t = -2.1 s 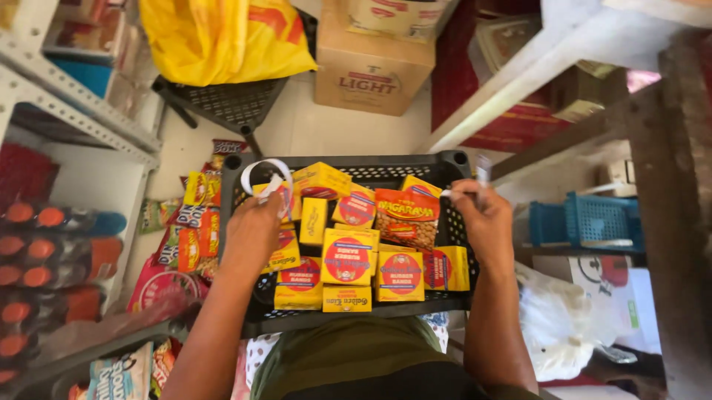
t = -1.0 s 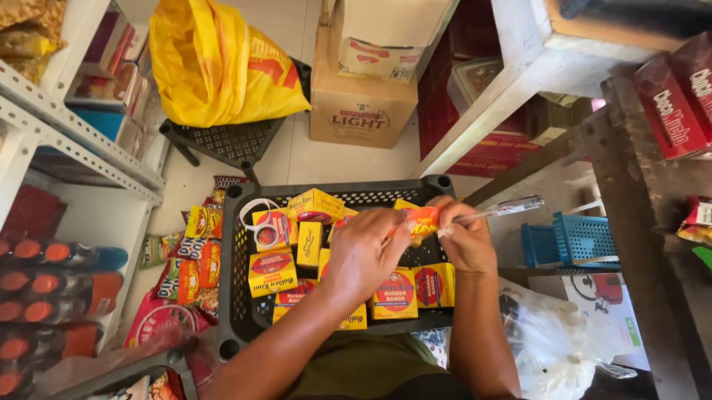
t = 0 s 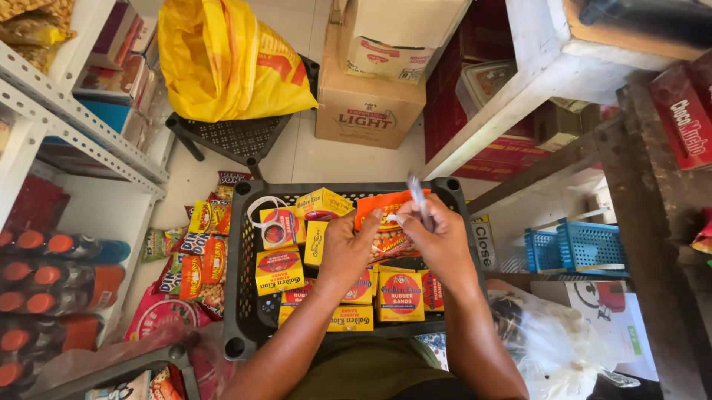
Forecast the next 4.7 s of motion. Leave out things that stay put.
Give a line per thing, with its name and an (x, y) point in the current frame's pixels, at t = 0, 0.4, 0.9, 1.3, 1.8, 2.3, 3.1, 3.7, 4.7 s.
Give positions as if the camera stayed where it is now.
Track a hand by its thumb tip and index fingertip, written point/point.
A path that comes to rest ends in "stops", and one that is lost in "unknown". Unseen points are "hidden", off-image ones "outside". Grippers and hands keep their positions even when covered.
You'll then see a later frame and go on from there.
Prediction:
clear ballpoint pen: (418, 198) (412, 198) (407, 200) (423, 190) (417, 195) (493, 239) (454, 247) (473, 268) (468, 270)
left hand: (378, 213)/(382, 225) (381, 215)/(390, 218) (386, 218)/(390, 217) (381, 213)/(387, 208) (372, 212)/(381, 220) (377, 216)/(386, 215) (378, 220)/(392, 216) (373, 222)/(387, 214) (372, 226)/(386, 217)
right hand: (402, 218)/(401, 217) (400, 219)/(400, 216) (396, 219)/(397, 216) (393, 212)/(447, 164) (390, 212)/(438, 163) (457, 201)/(467, 186) (412, 211)/(412, 207) (411, 219)/(421, 231) (404, 217)/(411, 230)

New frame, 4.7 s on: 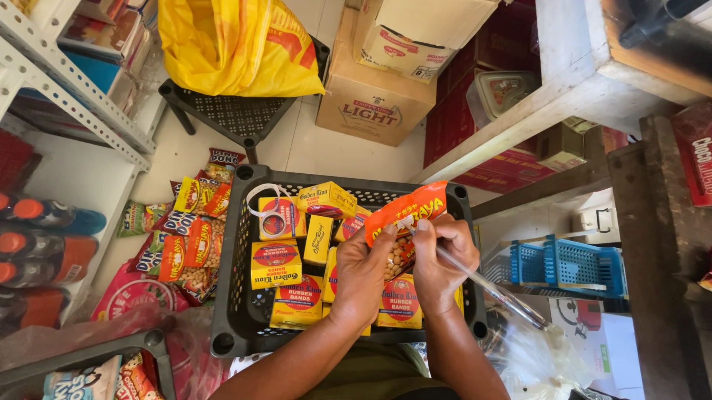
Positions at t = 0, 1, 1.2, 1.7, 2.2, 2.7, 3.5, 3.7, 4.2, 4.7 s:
orange Nagaraya nut packet: (404, 224) (403, 226) (400, 227) (228, 182) (138, 282) (195, 253) stops
clear ballpoint pen: (484, 283) (485, 283) (483, 279) (522, 263) (520, 263) (515, 266) (512, 258) (506, 251) (387, 192) (377, 178)
white price label roll: (270, 214) (270, 214) (270, 214) (270, 214) (270, 214) (270, 214) (262, 211) (269, 214) (339, 230) (337, 204)
left hand: (390, 228)/(405, 221) (388, 229)/(402, 220) (384, 228)/(399, 219) (228, 187)/(232, 176) (154, 289)/(150, 285) (165, 273)/(141, 263) (266, 242)/(270, 221) (276, 238)/(277, 214) (343, 260)/(334, 230) (334, 250)/(331, 218)
right hand: (423, 222)/(428, 236) (423, 221)/(429, 236) (423, 221)/(429, 234) (497, 230)/(477, 239) (498, 233)/(486, 240) (490, 237)/(481, 243) (472, 239)/(470, 232) (462, 234)/(458, 229) (362, 217)/(346, 216) (341, 198)/(339, 200)

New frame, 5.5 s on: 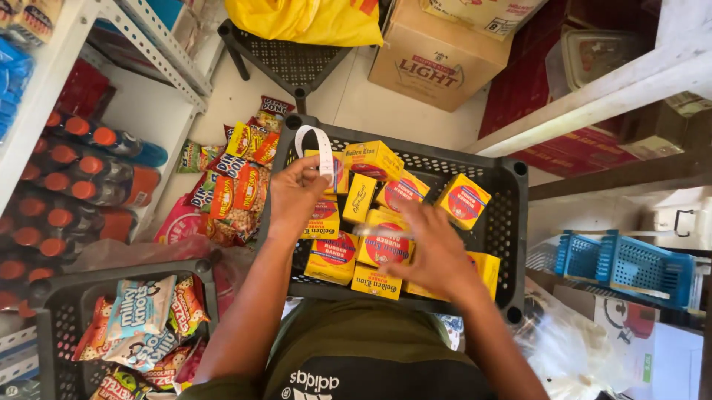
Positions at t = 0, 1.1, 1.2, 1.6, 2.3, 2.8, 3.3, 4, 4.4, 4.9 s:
clear ballpoint pen: (384, 232) (474, 226) (472, 221) (401, 184) (418, 168) (420, 165) (430, 165) (457, 168) stops
white price label roll: (315, 158) (337, 163) (351, 166) (368, 184) (380, 174) (378, 169) (384, 169) (403, 175) stops
yellow rubber band box: (385, 241) (446, 200) (442, 198) (422, 213) stops
green and red pretzel packet: (188, 307) (188, 307) (188, 307) (188, 307) (188, 307) (188, 307) (188, 307) (188, 307) (176, 301) (133, 331)
left hand: (329, 177)/(327, 160) (342, 183)/(338, 166) (359, 190)/(356, 172) (381, 211)/(383, 192) (384, 214)/(380, 189) (379, 218)/(372, 189) (383, 219)/(376, 187) (186, 305)/(188, 309) (190, 298)/(179, 315) (163, 310)/(153, 305)
right hand: (382, 269)/(392, 201) (465, 236)/(474, 224) (451, 225)/(452, 215) (383, 206)/(381, 186) (388, 203)/(388, 195) (388, 196)/(388, 189) (394, 191)/(391, 189) (412, 189)/(413, 185) stops

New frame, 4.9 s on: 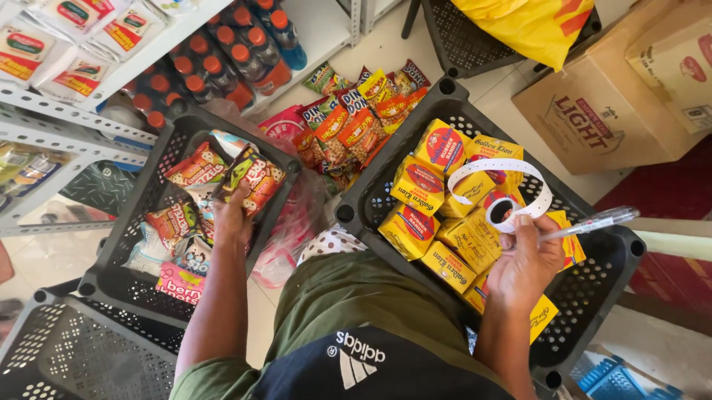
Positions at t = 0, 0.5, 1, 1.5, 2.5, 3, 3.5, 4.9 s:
clear ballpoint pen: (587, 224) (590, 227) (592, 227) (592, 224) (590, 224) (536, 210) (544, 229) (488, 282)
white price label roll: (502, 200) (504, 201) (505, 201) (504, 200) (501, 201) (465, 196) (481, 200) (514, 226)
green and red pretzel packet: (251, 180) (260, 175) (192, 179) (201, 171) stops
blue and white Milky Knots packet: (218, 201) (218, 201) (218, 201) (237, 194) (214, 169) (235, 215) stops
left hand: (246, 184)/(239, 176) (260, 185)/(252, 171) (167, 190)/(185, 195) (243, 202)/(203, 203) (204, 180)/(202, 176) (372, 189)/(379, 171) (477, 237)/(493, 200) (513, 231)/(499, 248)
right hand: (526, 218)/(532, 215) (529, 219)/(535, 215) (530, 218)/(534, 215) (529, 216)/(533, 213) (527, 216)/(533, 213) (486, 215)/(491, 210) (495, 227)/(495, 217) (510, 246)/(531, 244)

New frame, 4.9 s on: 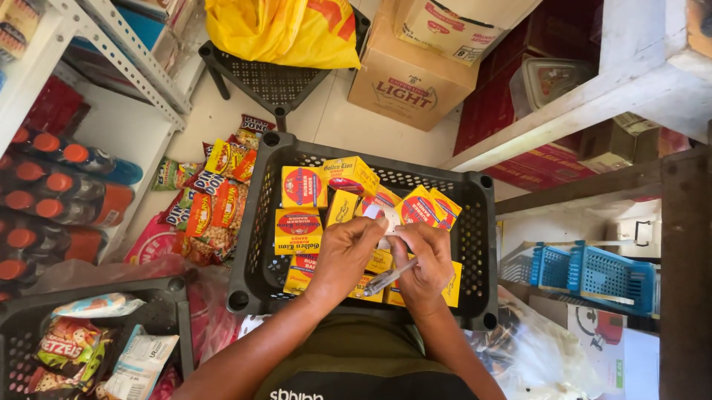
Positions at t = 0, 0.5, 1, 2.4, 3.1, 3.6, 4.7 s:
clear ballpoint pen: (389, 278) (365, 273) (362, 278) (437, 250) (442, 228) (453, 229) (480, 191)
white price label roll: (380, 220) (362, 216) (355, 217) (284, 163) (298, 183) (309, 186) (309, 186)
yellow rubber band box: (352, 176) (352, 176) (352, 176) (352, 176) (352, 176) (356, 183) (406, 216)
left hand: (382, 224)/(384, 242) (372, 222)/(378, 241) (367, 224)/(372, 241) (299, 191)/(302, 168) (295, 212)/(304, 195) (333, 192)/(341, 158) (402, 196)/(400, 173)
right hand: (390, 236)/(399, 227) (381, 235)/(386, 228) (376, 236)/(380, 230) (415, 228)/(416, 225) (416, 226)/(417, 220) (422, 229)/(422, 224) (445, 195)/(444, 193)

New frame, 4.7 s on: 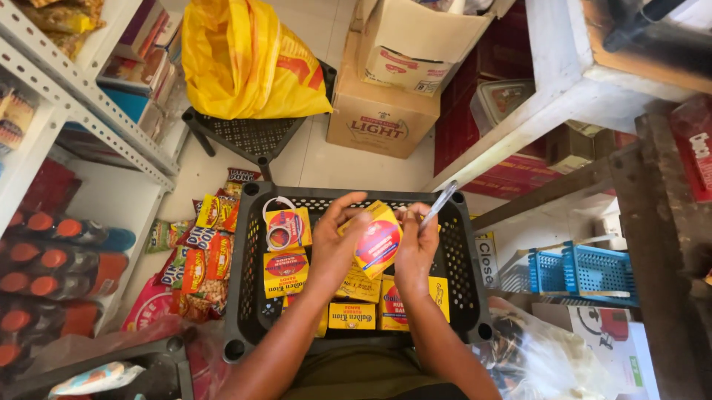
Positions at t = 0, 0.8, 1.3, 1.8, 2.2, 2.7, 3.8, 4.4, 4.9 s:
clear ballpoint pen: (438, 204) (388, 215) (374, 216) (371, 220) (371, 221) (371, 223) (467, 272) (488, 272) (488, 277)
yellow rubber band box: (373, 238) (380, 239) (373, 239) (374, 241) (375, 242) (374, 241) (390, 232) stops
left hand: (366, 220)/(363, 200) (376, 243)/(367, 204) (378, 240)/(367, 209) (374, 238)/(368, 215) (374, 241)/(368, 219) (374, 242)/(368, 222) (388, 251)/(374, 202) (390, 253)/(370, 206) (388, 255)/(367, 208)
right hand: (409, 214)/(408, 211) (393, 232)/(396, 224) (385, 234)/(384, 226) (386, 238)/(384, 230) (387, 239)/(388, 232) (378, 236)/(385, 233) (428, 239)/(423, 236) (418, 224)/(428, 240) (414, 227)/(425, 243)

